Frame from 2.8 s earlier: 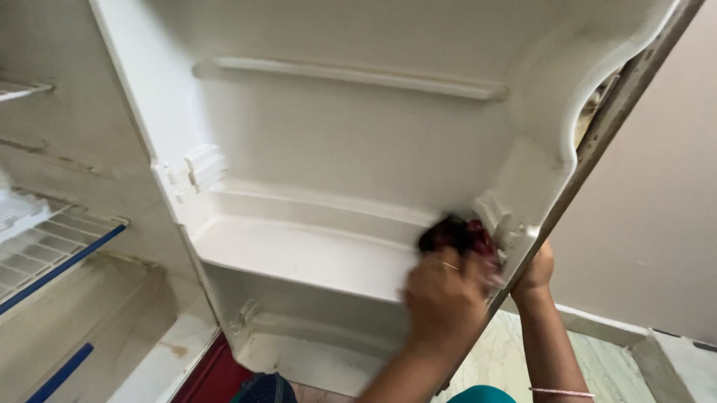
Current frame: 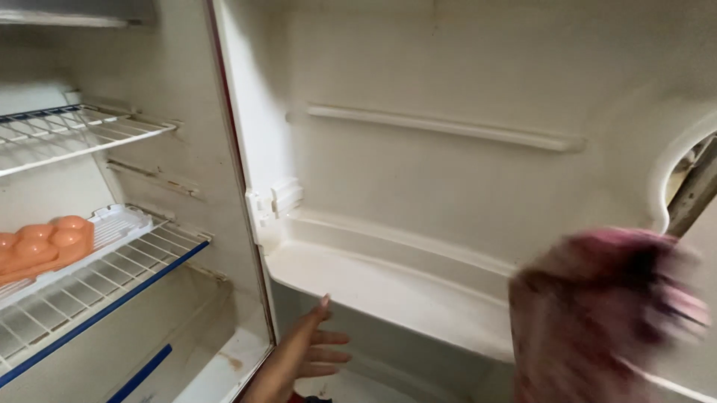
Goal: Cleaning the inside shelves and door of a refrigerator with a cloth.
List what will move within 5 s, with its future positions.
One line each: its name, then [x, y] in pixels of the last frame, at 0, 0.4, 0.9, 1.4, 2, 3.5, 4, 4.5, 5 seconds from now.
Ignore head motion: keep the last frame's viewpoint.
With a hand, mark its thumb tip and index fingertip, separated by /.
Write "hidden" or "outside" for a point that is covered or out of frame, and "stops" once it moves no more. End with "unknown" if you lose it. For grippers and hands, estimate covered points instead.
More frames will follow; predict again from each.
pink and maroon patterned cloth with black trim: [599, 313] [478, 318] [471, 277] [398, 217] [479, 279] [450, 90] [537, 109] [503, 129] [493, 154]
refrigerator door with white moulded shelves: [431, 196] [424, 195] [408, 176] [414, 178] [440, 194] [437, 199] [428, 196] stops
left hand: [323, 297]/[326, 317] [363, 285]/[371, 296] [374, 270]/[388, 279] [369, 279]/[391, 285] [375, 290]/[393, 316] [356, 287]/[372, 294] [360, 286]/[379, 303] stops
right hand: [507, 386]/[529, 361] [459, 307]/[481, 282] [460, 267]/[478, 250] [389, 194]/[397, 183] [476, 265]/[488, 276] [429, 84]/[423, 65] [573, 108]/[585, 90] [507, 52]/[535, 45] [482, 150]/[501, 145]

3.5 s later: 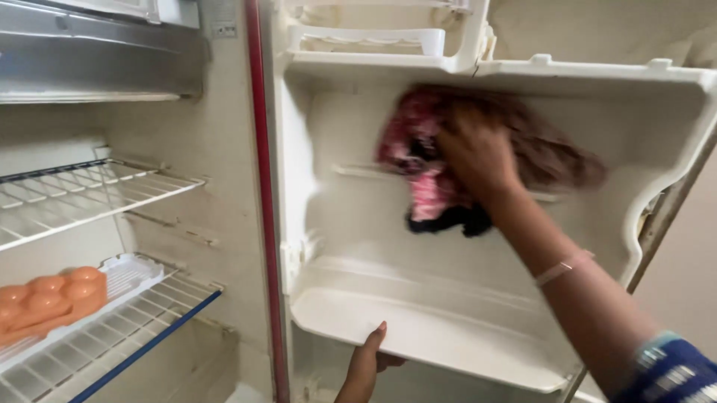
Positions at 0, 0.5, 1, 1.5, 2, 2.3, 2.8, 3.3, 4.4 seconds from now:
pink and maroon patterned cloth with black trim: [465, 154] [529, 171] [509, 184] [501, 203] [489, 298] [522, 177] [438, 178] [484, 186] [530, 239]
refrigerator door with white moulded shelves: [448, 241] [442, 239] [441, 237] [438, 238] [433, 237] [424, 231] [437, 238] stops
left hand: [380, 323]/[391, 330] [385, 321]/[401, 338] [385, 320]/[401, 341] [385, 321]/[402, 340] [390, 323]/[405, 345] [385, 321]/[399, 339] [387, 324]/[400, 345] [388, 323]/[396, 333] [390, 324]/[404, 343]
right hand: [449, 149]/[444, 135] [555, 170]/[563, 158] [511, 131]/[528, 127] [492, 200]/[506, 197] [500, 295]/[505, 288] [506, 177]/[549, 142] [396, 199]/[394, 175] [438, 193]/[452, 171] [499, 238]/[512, 246]

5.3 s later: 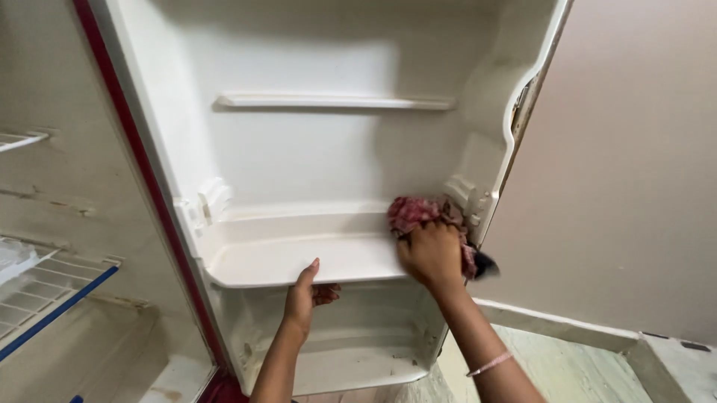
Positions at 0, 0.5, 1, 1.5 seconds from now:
pink and maroon patterned cloth with black trim: [435, 229] [267, 237] [417, 273] hidden
left hand: [315, 263]/[333, 279] [298, 266]/[312, 263] [325, 282]/[350, 292] unknown
right hand: [405, 235]/[419, 222] [247, 257]/[256, 243] [415, 298]/[425, 287] [537, 269]/[512, 250]

